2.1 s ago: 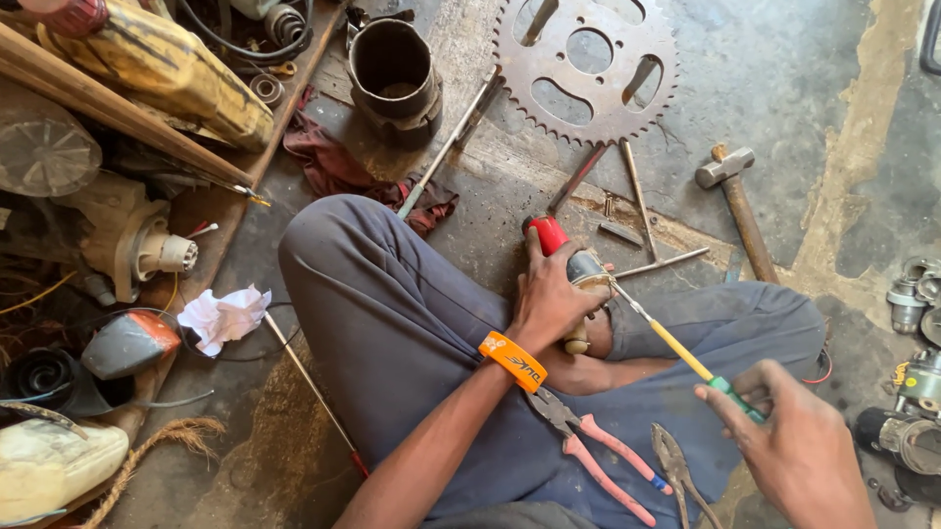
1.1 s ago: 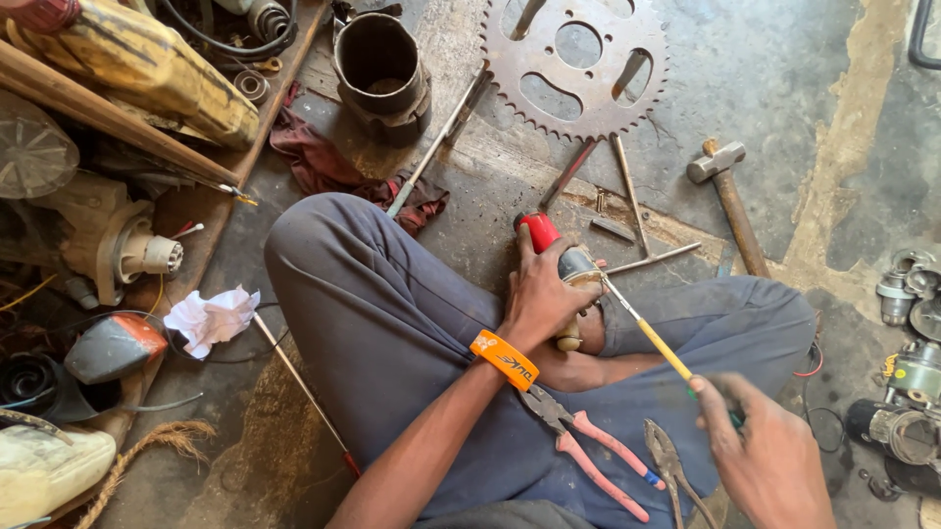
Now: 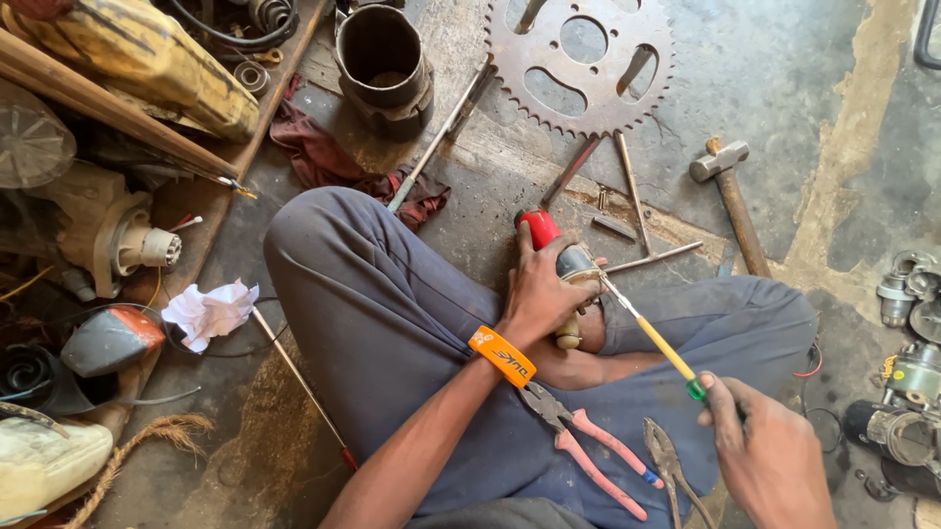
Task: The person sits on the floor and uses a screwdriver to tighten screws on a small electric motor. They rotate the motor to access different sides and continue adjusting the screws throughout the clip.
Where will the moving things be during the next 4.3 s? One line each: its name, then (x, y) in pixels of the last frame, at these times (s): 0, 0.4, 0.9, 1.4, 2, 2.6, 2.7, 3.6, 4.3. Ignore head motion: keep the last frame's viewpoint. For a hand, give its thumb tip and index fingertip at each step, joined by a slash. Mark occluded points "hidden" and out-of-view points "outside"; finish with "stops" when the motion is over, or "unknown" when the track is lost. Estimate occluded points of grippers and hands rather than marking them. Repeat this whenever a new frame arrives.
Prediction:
small red and black electric motor: (562, 250) (561, 250) (568, 251) (580, 252) (581, 254) (582, 254) (584, 254) (578, 252) (563, 246)
green-handled screwdriver with yellow shaft: (679, 364) (671, 370) (662, 386) (628, 397) (615, 400) (612, 405) (611, 405) (617, 408) hidden
left hand: (596, 285)/(573, 235) (598, 286)/(569, 237) (604, 296)/(583, 237) (602, 308)/(596, 250) (602, 310)/(597, 253) (601, 312)/(598, 253) (601, 314)/(601, 252) (601, 312)/(595, 252) (582, 288)/(553, 245)
right hand: (703, 384)/(708, 394) (692, 389)/(696, 415) (658, 420)/(679, 407) (633, 437)/(633, 441) (639, 433)/(606, 445) (622, 441)/(609, 454) (634, 441)/(603, 459) (640, 445)/(611, 452) (511, 386)/(511, 394)

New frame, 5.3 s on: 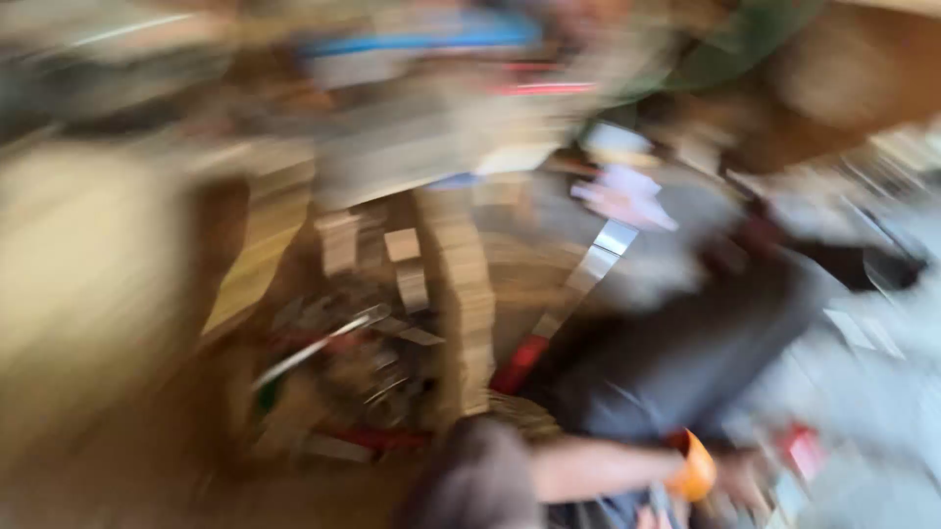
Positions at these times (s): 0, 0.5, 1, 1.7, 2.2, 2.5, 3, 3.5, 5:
small red and black electric motor: (791, 467) (813, 417) (831, 360) (812, 357) (810, 359) stops
green-handled screwdriver with yellow shaft: hidden (739, 522) (698, 474) (708, 453) (707, 447) (702, 449) (687, 445) stops
left hand: (654, 377)/(667, 339) (797, 463)/(831, 433) (798, 396)/(849, 369) (776, 390)/(824, 368) (775, 392)/(823, 370) (774, 392)/(822, 371) stops
right hand: (658, 452)/(642, 458) outside (711, 510)/(683, 499) (697, 467)/(700, 475) (700, 467)/(688, 462) (708, 477)/(679, 461) (693, 477)/(663, 459) (693, 469)/(664, 447) (688, 462)/(664, 458)

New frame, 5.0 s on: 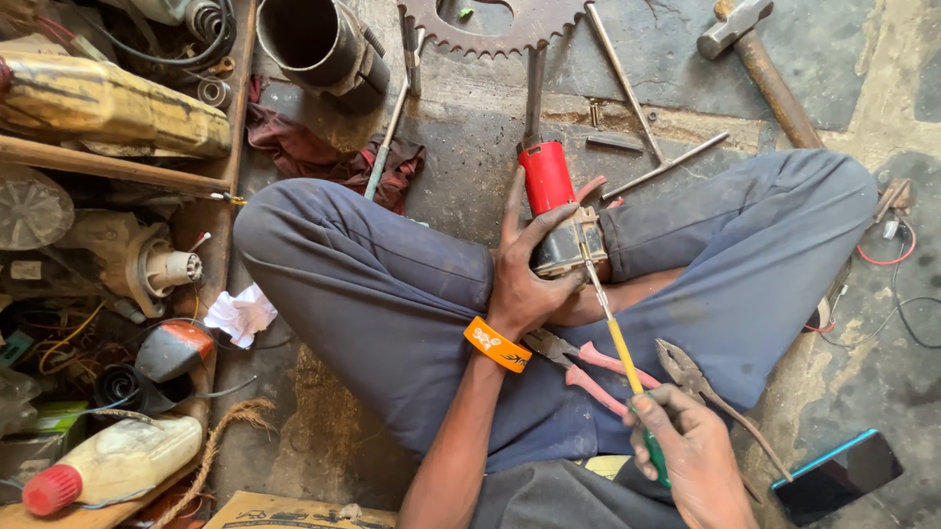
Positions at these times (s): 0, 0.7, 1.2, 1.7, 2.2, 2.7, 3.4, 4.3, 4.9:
green-handled screwdriver with yellow shaft: (626, 363) (623, 351) stops
right hand: (641, 401)/(631, 410) (629, 390)/(624, 397) (643, 381)/(629, 389) (643, 382)/(635, 377) (640, 378)/(633, 382) (643, 375)/(625, 378) (649, 377)/(622, 382) (643, 377)/(623, 375) (633, 381)/(622, 385)

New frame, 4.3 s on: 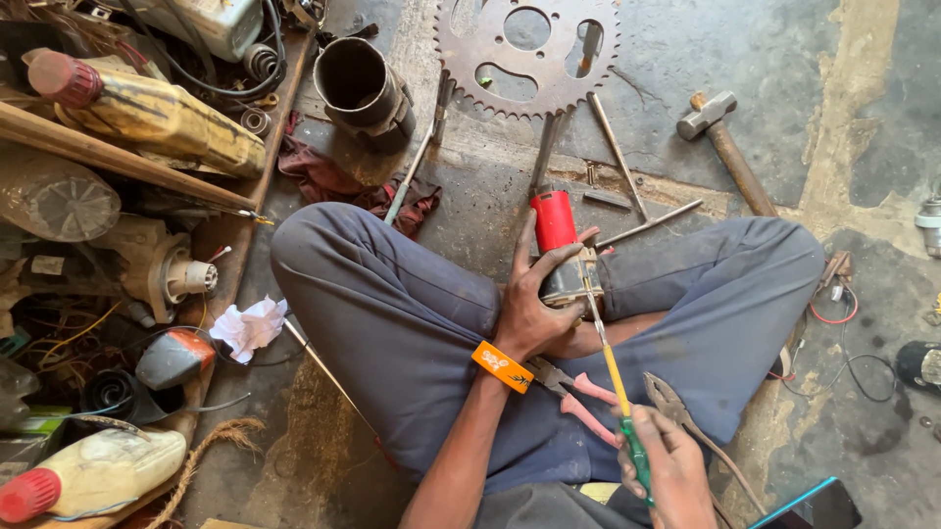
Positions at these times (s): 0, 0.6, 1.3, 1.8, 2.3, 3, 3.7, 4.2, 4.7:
small red and black electric motor: (562, 247) (561, 248) (563, 249) (562, 247) (561, 250) (552, 254) (540, 256) (551, 249) (549, 246)
green-handled screwdriver with yellow shaft: (617, 384) (615, 385) (612, 387) (612, 385) (617, 386) (661, 363) (689, 304) (667, 249) (665, 286)
left hand: (581, 299)/(577, 245) (581, 300)/(576, 243) (587, 300)/(579, 246) (586, 301)/(578, 247) (582, 300)/(577, 247) (592, 291)/(565, 239) (582, 269)/(548, 232) (588, 257)/(556, 231) (583, 253)/(558, 227)
right hand: (634, 417)/(614, 416) (624, 420)/(612, 425) (628, 415)/(608, 420) (610, 426)/(605, 418) (626, 427)/(618, 426) (682, 403)/(698, 393) (749, 338)/(733, 301) (728, 280)/(724, 243) (690, 325)/(684, 303)

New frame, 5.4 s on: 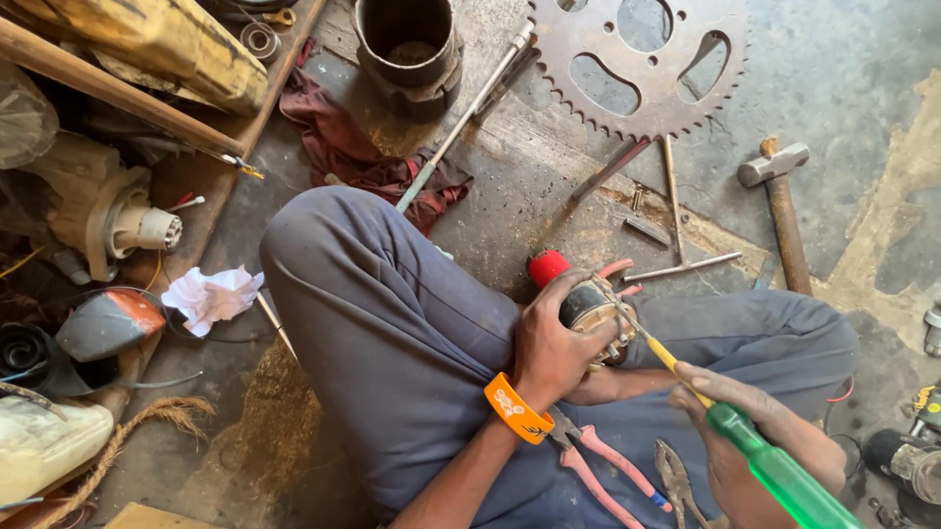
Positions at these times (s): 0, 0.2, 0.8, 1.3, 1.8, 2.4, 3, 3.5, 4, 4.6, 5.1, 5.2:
small red and black electric motor: (582, 300) (582, 301) (581, 301) (583, 300) (583, 300) (581, 300) (582, 303) (584, 302) (586, 305) (587, 303) (568, 311) (566, 321)
green-handled screwdriver with yellow shaft: (701, 397) (703, 392) (713, 384) (715, 386) (708, 385) (713, 375) (719, 376) (732, 377) (727, 368) (718, 380) (686, 380) (662, 390)
left hand: (613, 319)/(587, 275) (612, 319)/(588, 277) (616, 320)/(587, 277) (618, 320)/(588, 279) (618, 317)/(591, 276) (620, 319)/(587, 278) (620, 320)/(592, 280) (623, 322)/(591, 279) (620, 322)/(595, 283) (619, 320)/(595, 281) (604, 328)/(576, 289) (596, 338)/(576, 296)
right hand: (685, 401)/(700, 374) (666, 375)/(684, 363) (666, 362)/(677, 352) (664, 360)/(674, 346) (660, 354)/(667, 345) (662, 338)/(680, 331) (659, 336)/(692, 336) (664, 339)/(693, 326) (662, 337)/(687, 321) (674, 356)/(688, 335) (646, 344)/(660, 333) (636, 346)/(651, 330)

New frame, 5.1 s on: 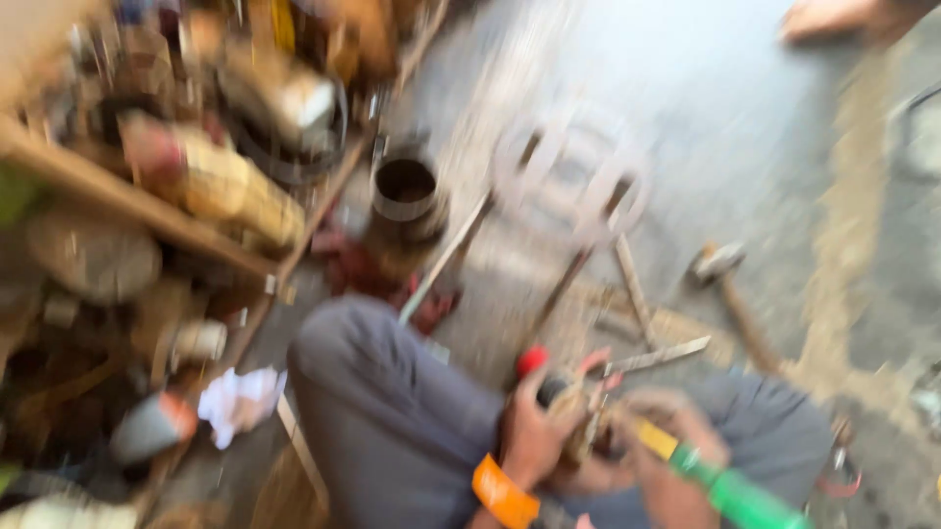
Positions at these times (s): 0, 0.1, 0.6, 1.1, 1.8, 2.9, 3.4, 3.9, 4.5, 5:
small red and black electric motor: (556, 394) (556, 403) (546, 392) (519, 399) (554, 376) (560, 378) (558, 370) (534, 372) (538, 372) (550, 363)
green-handled screwdriver with yellow shaft: (669, 448) (653, 463) (631, 438) (639, 434) (654, 426) (658, 438) (652, 430) (613, 414) (624, 417) (640, 421)
left hand: (588, 406)/(561, 373) (583, 416)/(562, 381) (570, 405)/(549, 376) (573, 419)/(569, 401) (577, 386)/(559, 361) (588, 385)/(561, 354) (585, 379)/(565, 355) (560, 383)/(543, 357) (564, 377)/(536, 347) (574, 373)/(553, 344)
right hand: (628, 418)/(638, 405) (623, 422)/(632, 405) (602, 421)/(611, 408) (552, 444)/(552, 429) (616, 407)/(619, 392) (616, 418)/(633, 400) (622, 420)/(632, 401) (580, 404)/(601, 385) (605, 413)/(611, 401) (614, 413)/(619, 397)

